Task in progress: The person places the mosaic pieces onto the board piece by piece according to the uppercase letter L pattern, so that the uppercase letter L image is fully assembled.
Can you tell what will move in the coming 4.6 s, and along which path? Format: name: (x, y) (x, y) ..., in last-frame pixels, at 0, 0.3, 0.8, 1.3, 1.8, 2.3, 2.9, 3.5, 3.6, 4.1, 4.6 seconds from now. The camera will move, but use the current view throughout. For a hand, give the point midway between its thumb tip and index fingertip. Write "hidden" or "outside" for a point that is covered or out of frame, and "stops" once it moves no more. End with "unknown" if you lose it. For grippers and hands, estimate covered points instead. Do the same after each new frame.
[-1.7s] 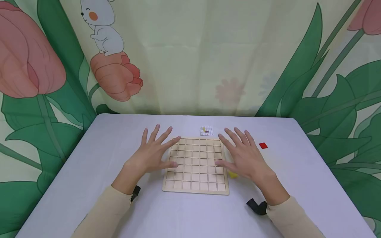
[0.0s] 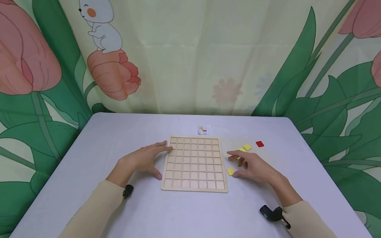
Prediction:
yellow square mosaic tile: (230, 172) (230, 172) (232, 167) (229, 157) (217, 146) (205, 142) (193, 141) (188, 144) stops
right hand: (232, 165) (232, 166) (233, 165) (230, 156) (218, 145) (206, 141) (195, 140) (188, 142) stops

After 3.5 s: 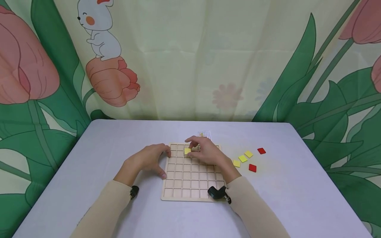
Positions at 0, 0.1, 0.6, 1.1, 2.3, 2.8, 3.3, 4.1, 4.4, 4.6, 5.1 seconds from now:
right hand: (188, 149) (188, 149) (188, 150) (188, 150) (223, 156) (227, 159) (238, 158) (244, 159) (242, 158) (242, 160) (242, 163)

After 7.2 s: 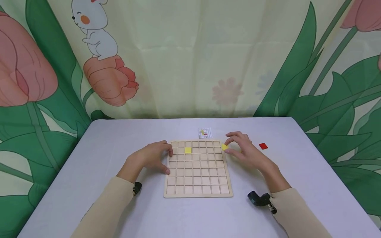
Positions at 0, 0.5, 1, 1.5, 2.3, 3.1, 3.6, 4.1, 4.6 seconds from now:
yellow square mosaic tile: (224, 147) (214, 145) (201, 143) (196, 145) (190, 155) stops
right hand: (228, 149) (216, 147) (204, 145) (199, 147) (191, 157) (188, 158) (196, 153) (212, 152) (226, 150)

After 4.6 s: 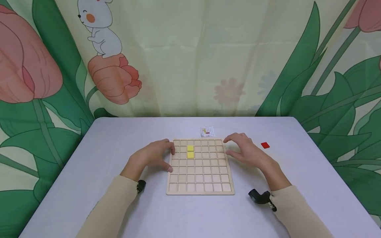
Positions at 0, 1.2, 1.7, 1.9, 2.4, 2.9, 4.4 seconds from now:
yellow square mosaic tile: (252, 148) (252, 148) (252, 148) (253, 148) (251, 147) (244, 144) (212, 142)
right hand: (228, 148) (252, 146) (255, 148) (255, 148) (253, 147) (246, 145) (215, 142)

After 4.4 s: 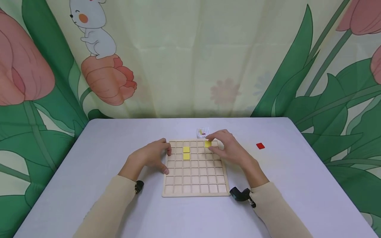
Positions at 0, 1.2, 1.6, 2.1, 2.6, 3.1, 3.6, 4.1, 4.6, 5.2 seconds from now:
yellow square mosaic tile: (208, 143) (190, 151) (188, 156) (186, 162) stops
right hand: (210, 144) (192, 152) (189, 156) (187, 162) (187, 162) (188, 160) (203, 152) (214, 147) (226, 148) (237, 150)

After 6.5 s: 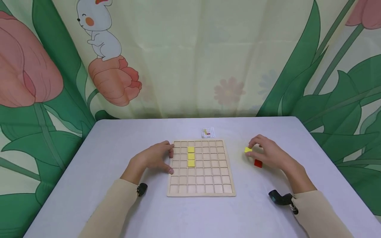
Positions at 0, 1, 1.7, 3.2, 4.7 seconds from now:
yellow square mosaic tile: (248, 150) (217, 150) (202, 158) (192, 171) (192, 171)
right hand: (250, 153) (219, 154) (203, 161) (204, 163) (251, 152)

